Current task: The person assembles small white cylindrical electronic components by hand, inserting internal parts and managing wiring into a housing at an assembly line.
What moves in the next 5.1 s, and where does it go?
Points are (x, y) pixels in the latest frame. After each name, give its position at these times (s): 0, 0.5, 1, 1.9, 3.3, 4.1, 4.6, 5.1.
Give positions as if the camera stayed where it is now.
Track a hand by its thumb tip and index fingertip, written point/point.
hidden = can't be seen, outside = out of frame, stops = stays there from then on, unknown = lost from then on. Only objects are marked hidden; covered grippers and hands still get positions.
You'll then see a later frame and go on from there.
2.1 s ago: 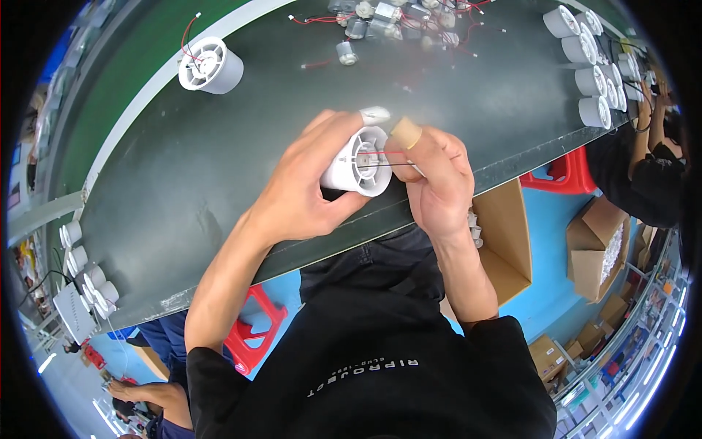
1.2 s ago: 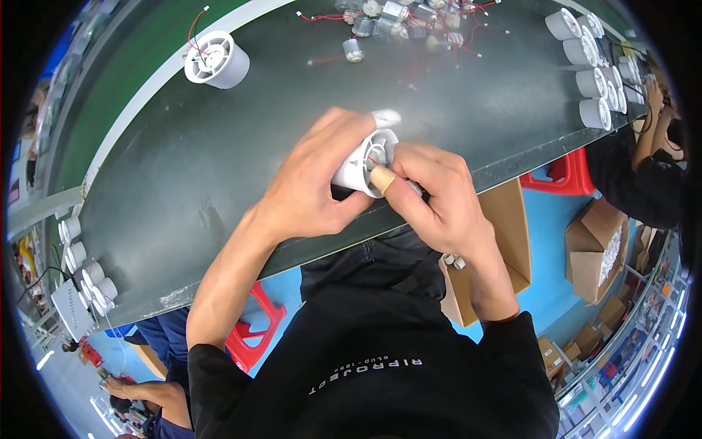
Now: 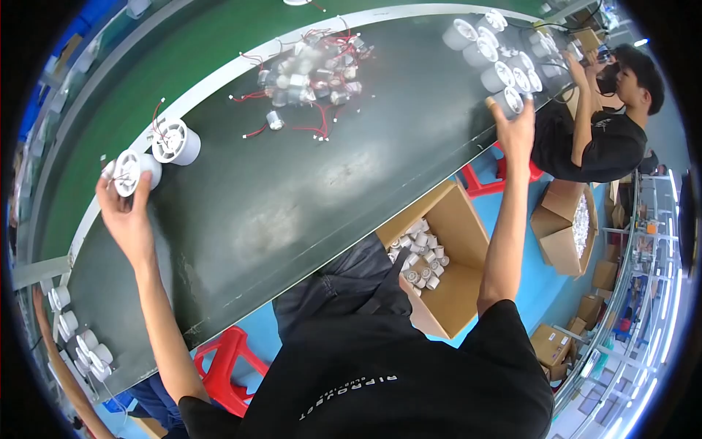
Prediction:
white cylindrical housing with wires: (136, 172) (153, 161) stops
white cylindrical housing: (507, 103) (480, 94) (320, 176) (303, 197) (297, 193) (299, 190) (352, 204) (455, 256)
small motor with wires: hidden hidden (331, 172) hidden (317, 185) hidden hidden hidden
left hand: (146, 172)/(120, 160) (182, 181)/(162, 166) (299, 185)/(296, 161) (318, 212)/(306, 154) (329, 213)/(289, 140) (322, 212)/(294, 144) (354, 233)/(338, 163) (321, 195)/(316, 169)
right hand: (493, 101)/(525, 96) (470, 103)/(492, 84) (334, 193)/(340, 143) (326, 184)/(327, 171) (324, 179)/(341, 166) (330, 32)/(350, 9) (345, 225)/(366, 156) (491, 167)/(499, 155)

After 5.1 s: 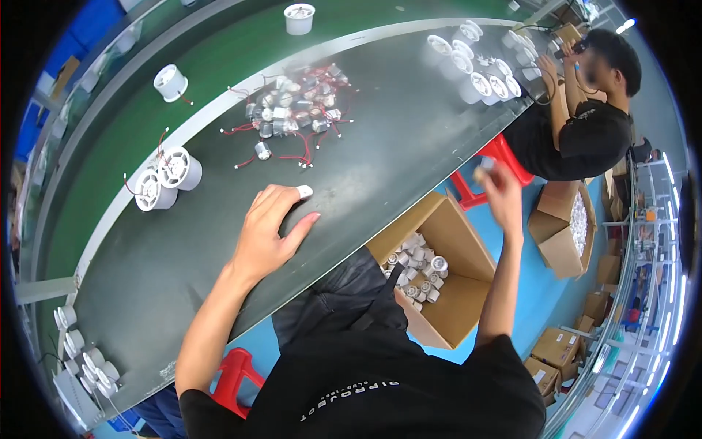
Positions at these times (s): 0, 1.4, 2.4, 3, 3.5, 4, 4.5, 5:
white cylindrical housing: hidden (353, 162) (297, 188) (296, 192) (288, 196) (289, 196) (291, 196) (305, 206)
white cylindrical housing: hidden (358, 122) (345, 167) stops
small motor with wires: hidden (355, 160) (296, 190) (296, 190) (295, 194) (291, 195) hidden hidden
left hand: (309, 218)/(303, 194) (302, 211)/(299, 198) (271, 198)/(263, 168) (277, 201)/(272, 169) (306, 220)/(270, 161) (306, 217)/(266, 162) (302, 218)/(271, 162) (305, 230)/(277, 171)
right hand: (474, 177)/(482, 164) (357, 189)/(360, 140) (307, 210)/(297, 178) (300, 196)/(295, 185) (316, 185)/(316, 167) (309, 177)/(324, 158) (299, 69)/(321, 50) (298, 228)/(294, 161)

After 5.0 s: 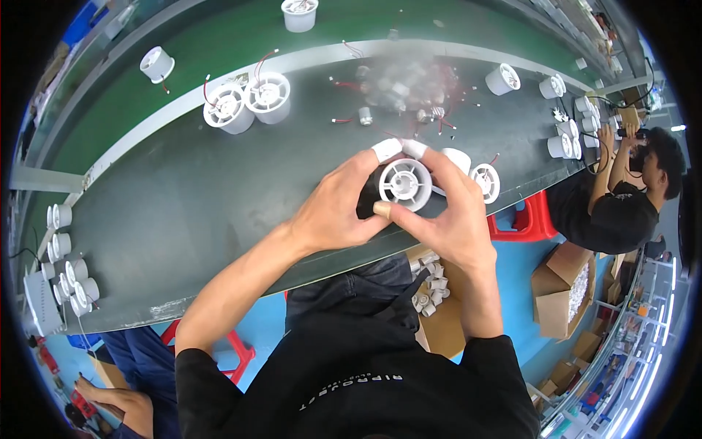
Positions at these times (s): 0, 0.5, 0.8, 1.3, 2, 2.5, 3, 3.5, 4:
white cylindrical housing: (404, 185) (462, 291) hidden hidden hidden hidden hidden hidden hidden
white cylindrical housing: (456, 162) (456, 162) (456, 162) (454, 173) (395, 186) (394, 196) (382, 191) stops
small motor with wires: hidden hidden hidden hidden (394, 186) (396, 198) (390, 189) (414, 187) (419, 115)
left hand: (387, 208)/(393, 141) (400, 28)/(386, 7) (412, 50)/(403, 10) (390, 148)/(392, 115) (364, 202)/(357, 190) (386, 221)/(385, 145) (390, 216)/(382, 139) (396, 214)/(389, 141) (388, 215)/(392, 151)
right hand: (387, 204)/(412, 139) (462, 283)/(465, 275) (475, 264)/(480, 260) (452, 184)/(463, 153) (403, 198)/(404, 184) (390, 198)/(401, 185) (402, 197)/(400, 188) (441, 173)/(474, 176) (429, 108)/(451, 86)

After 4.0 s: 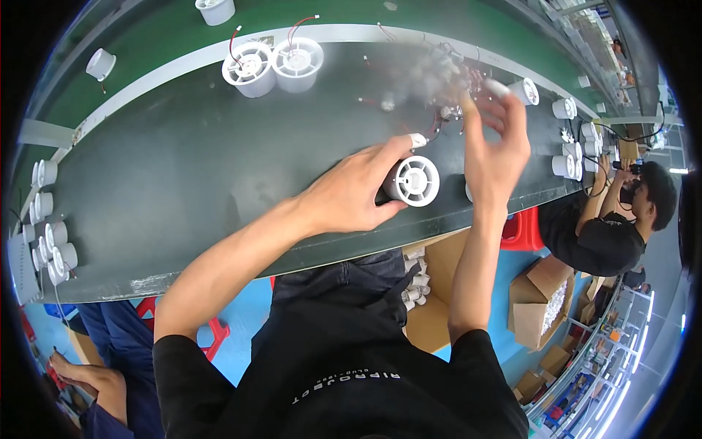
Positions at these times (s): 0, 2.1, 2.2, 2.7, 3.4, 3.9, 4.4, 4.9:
white cylindrical housing: (468, 191) (426, 191) (427, 192) (419, 191) (416, 190) (406, 164) (481, 263) hidden
small motor with wires: hidden (430, 190) (429, 191) (424, 191) (484, 144) hidden hidden hidden
left hand: (401, 206)/(417, 141) (392, 187)/(415, 163) (397, 193)/(421, 167) (413, 215)/(423, 144) (408, 214)/(419, 145) (391, 158)/(382, 110) (402, 176)/(410, 154) (400, 190)/(408, 179)
right hand: (462, 105)/(485, 88) (438, 201)/(445, 183) (429, 198)/(435, 186) (448, 191)/(470, 179) (511, 137)/(547, 124) (463, 116)/(484, 96) (485, 264)/(490, 246) (536, 191)/(535, 197)

